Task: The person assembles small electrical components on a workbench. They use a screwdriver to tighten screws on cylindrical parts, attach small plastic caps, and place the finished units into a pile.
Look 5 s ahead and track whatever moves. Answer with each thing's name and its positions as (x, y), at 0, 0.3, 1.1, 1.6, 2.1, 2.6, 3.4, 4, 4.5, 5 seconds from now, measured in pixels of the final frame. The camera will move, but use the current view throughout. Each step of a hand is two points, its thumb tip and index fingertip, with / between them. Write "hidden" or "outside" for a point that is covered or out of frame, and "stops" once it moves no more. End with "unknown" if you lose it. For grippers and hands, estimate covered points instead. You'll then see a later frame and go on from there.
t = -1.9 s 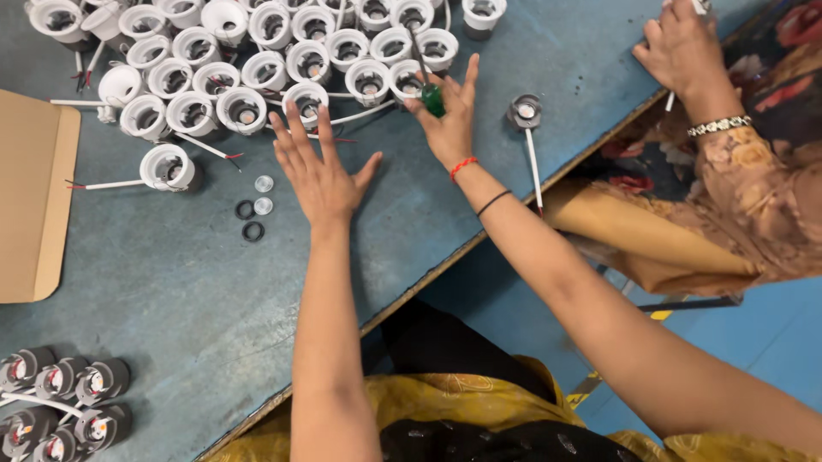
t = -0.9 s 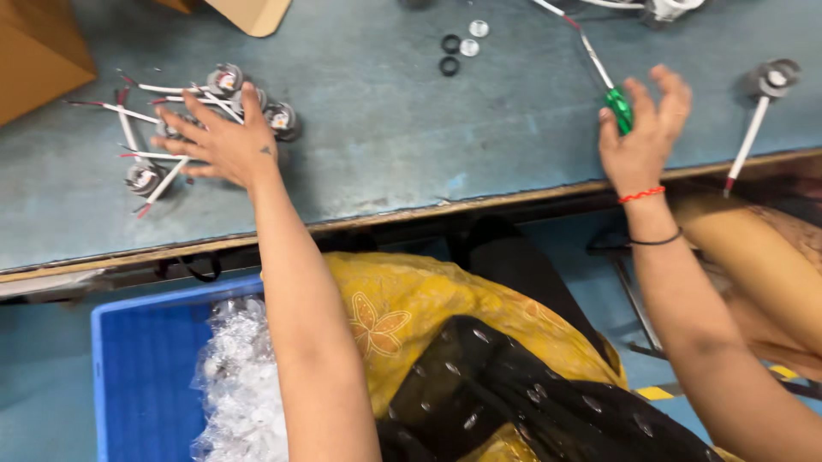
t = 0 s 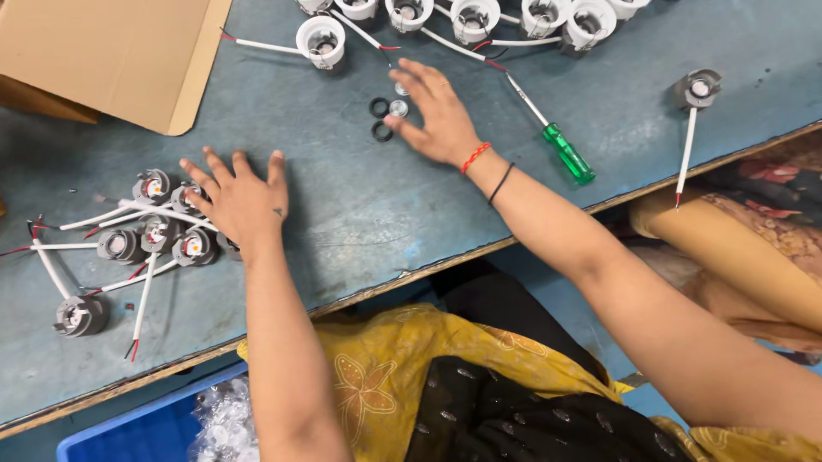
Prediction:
gray LED module with white cable: (230, 243) (262, 234) (344, 212) (401, 144) (403, 139) (401, 133) (440, 91) (431, 131) (434, 149) (420, 171)
left hand: (276, 157)/(233, 154) (262, 149)/(225, 150) (371, 211)/(339, 205) (381, 172)/(367, 141) (381, 159)/(375, 155) (373, 161)/(376, 163) (303, 190)/(308, 191) (348, 213)/(355, 213) (408, 231)/(384, 225) (402, 216)/(390, 228)
right hand: (391, 122)/(393, 77) (394, 122)/(407, 66) (409, 92)/(417, 65) (420, 85)/(418, 108) (401, 166)/(377, 118) (405, 156)/(383, 111) (435, 119)/(425, 70) (434, 158)/(412, 122) (596, 46)/(650, 16) (446, 92)/(453, 87)

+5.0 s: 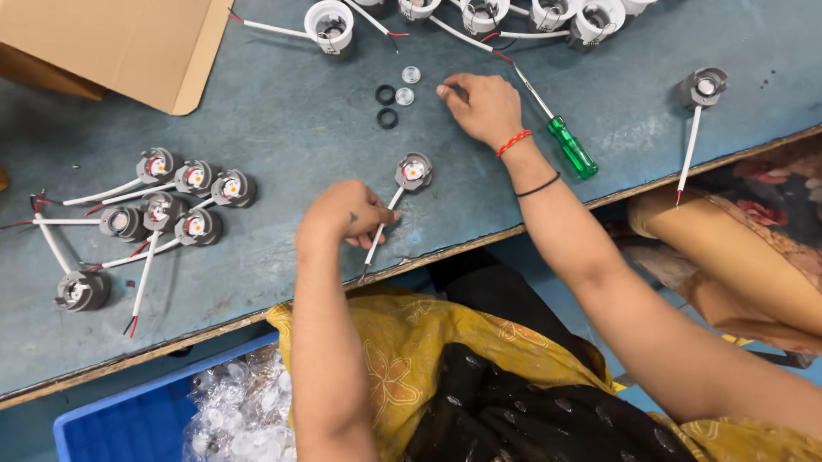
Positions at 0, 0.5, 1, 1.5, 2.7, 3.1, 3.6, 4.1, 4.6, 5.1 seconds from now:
gray LED module with white cable: (414, 171) (410, 169) (396, 175) (407, 177) (405, 174) (399, 181) (400, 178) stops
small clear lens: (405, 96) (405, 96) (404, 92) (409, 178) (398, 178) (393, 184) (394, 181) stops
black plastic ring: (387, 118) (442, 124) (427, 143) (427, 143) (427, 143) (432, 145) (432, 145) (432, 139) (411, 167) (413, 167)
left hand: (396, 216)/(383, 228) (405, 204)/(399, 130) (411, 204)/(385, 161) (398, 211)/(401, 159) (401, 207)/(399, 160) (392, 217)/(396, 164) (393, 214)/(396, 164) (392, 212)/(394, 162) (394, 208)/(394, 157) (394, 210)/(396, 156)
right hand: (440, 91)/(447, 86) (426, 131)/(431, 122) (406, 99)/(406, 87) (423, 179)/(419, 165) (430, 136)/(417, 120) (426, 165)/(415, 139) (428, 168)/(416, 136) (424, 160)/(416, 134) (408, 190)/(392, 166) (413, 178)/(394, 165)

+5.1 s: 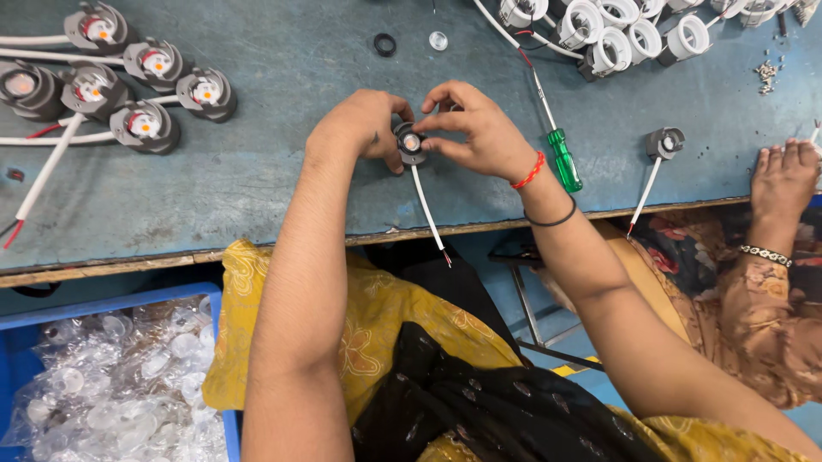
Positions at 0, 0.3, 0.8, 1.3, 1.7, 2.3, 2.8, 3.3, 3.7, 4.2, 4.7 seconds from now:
right hand: (427, 151)/(416, 130) (426, 154)/(411, 133) (420, 148)/(421, 119) (426, 150)/(425, 129) (428, 147)/(418, 129) (429, 146)/(414, 132) (430, 141)/(431, 117) (433, 152)/(424, 136) (429, 151)/(411, 135) (418, 149)/(421, 129) (427, 151)/(407, 135)

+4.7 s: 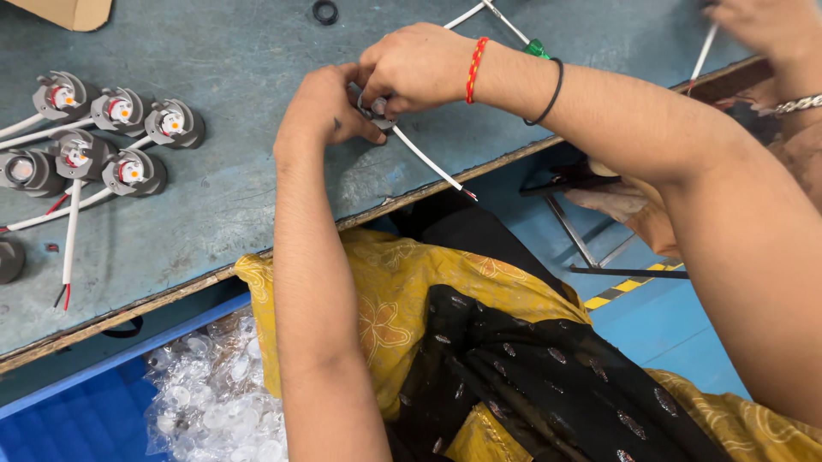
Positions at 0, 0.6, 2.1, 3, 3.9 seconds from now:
gray LED module with white cable: (376, 107) (376, 109) (378, 108) (373, 110) (357, 142)
left hand: (377, 146)/(367, 91) (375, 146)/(363, 99) (376, 146)/(363, 96) (375, 149)/(362, 100) (377, 170)/(344, 129)
right hand: (391, 116)/(366, 108) (391, 112)/(374, 101) (395, 119)/(381, 100) (385, 125)/(382, 92) (375, 121)/(374, 106)

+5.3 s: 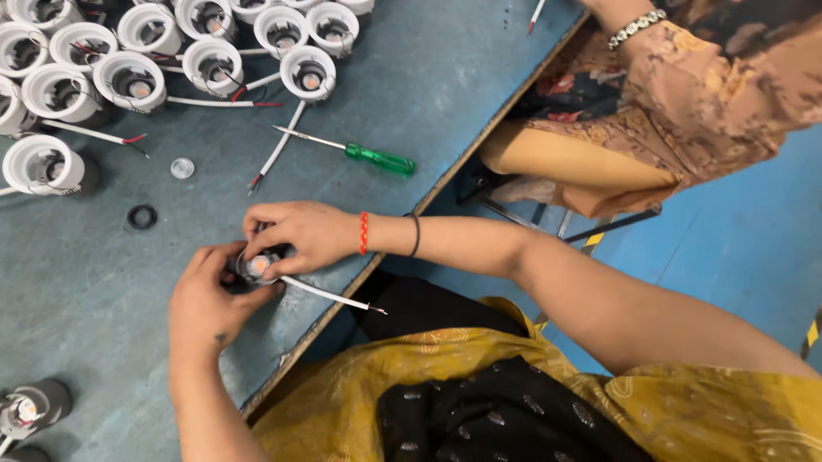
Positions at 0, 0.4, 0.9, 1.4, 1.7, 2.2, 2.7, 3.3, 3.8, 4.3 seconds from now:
gray LED module with white cable: (258, 266) (271, 262) (272, 262) (269, 263) (271, 264) (271, 258) (272, 255) (261, 250) stops
small clear lens: (259, 264) (275, 260) (274, 260) (272, 260) (273, 263) (273, 257) (274, 254) (265, 246) stops
black plastic ring: (259, 264) (270, 267) (273, 262) (271, 261) (273, 263) (273, 257) (274, 254) (265, 246) stops
left hand: (277, 290)/(246, 249) (291, 291)/(263, 253) (291, 289)/(261, 245) (292, 289)/(261, 248) (291, 290)/(262, 246) (292, 286)/(265, 242) (291, 283)/(266, 241) (280, 268)/(250, 232) (284, 275)/(259, 239) (287, 274)/(259, 236)
right hand: (270, 281)/(251, 259) (276, 278)/(266, 250) (280, 267)/(268, 254) (279, 270)/(266, 255) (279, 264)/(272, 252) (288, 271)/(275, 246) (385, 301)/(361, 260) (295, 263)/(277, 259) (282, 255)/(264, 244) (281, 261)/(258, 245)

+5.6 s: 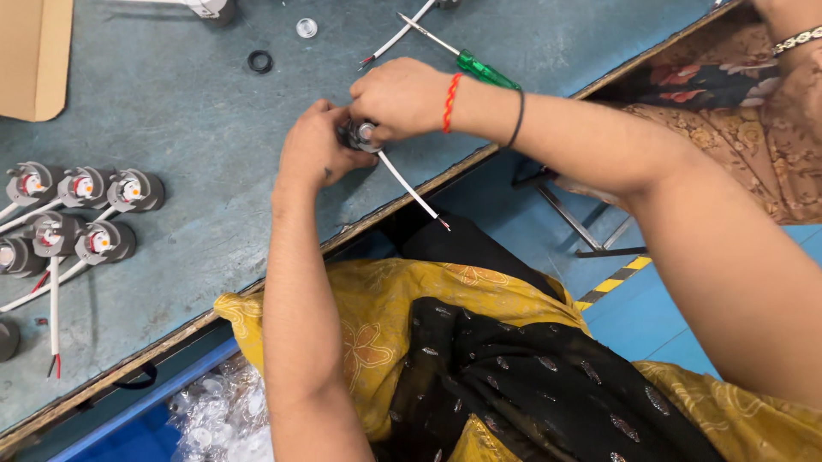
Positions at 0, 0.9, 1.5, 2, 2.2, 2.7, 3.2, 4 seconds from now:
green-handled screwdriver: (460, 56) (460, 56) (460, 56) (460, 56) (460, 56) (460, 56) (450, 73) (440, 78)
gray LED module with white cable: (362, 133) (360, 130) (333, 121) (180, 87) (177, 107) (193, 101) (214, 90) (219, 102)
small clear lens: (366, 131) (364, 127) (337, 117) (175, 82) (175, 105) (193, 97) (216, 89) (221, 100)
black plastic ring: (366, 131) (363, 128) (337, 117) (175, 82) (175, 105) (193, 97) (216, 89) (221, 100)
left hand: (371, 164)/(357, 122) (367, 160)/(355, 111) (353, 139)/(328, 96) (168, 103)/(161, 53) (120, 106)/(161, 75) (140, 93)/(184, 63) (159, 74)/(207, 53) (163, 85)/(205, 60)
right hand: (375, 140)/(370, 123) (374, 137)/(362, 121) (377, 119)/(372, 93) (451, 81)/(451, 54) (452, 80)/(451, 55) (448, 83)/(452, 55) (446, 86)/(448, 64) (432, 88)/(429, 68)

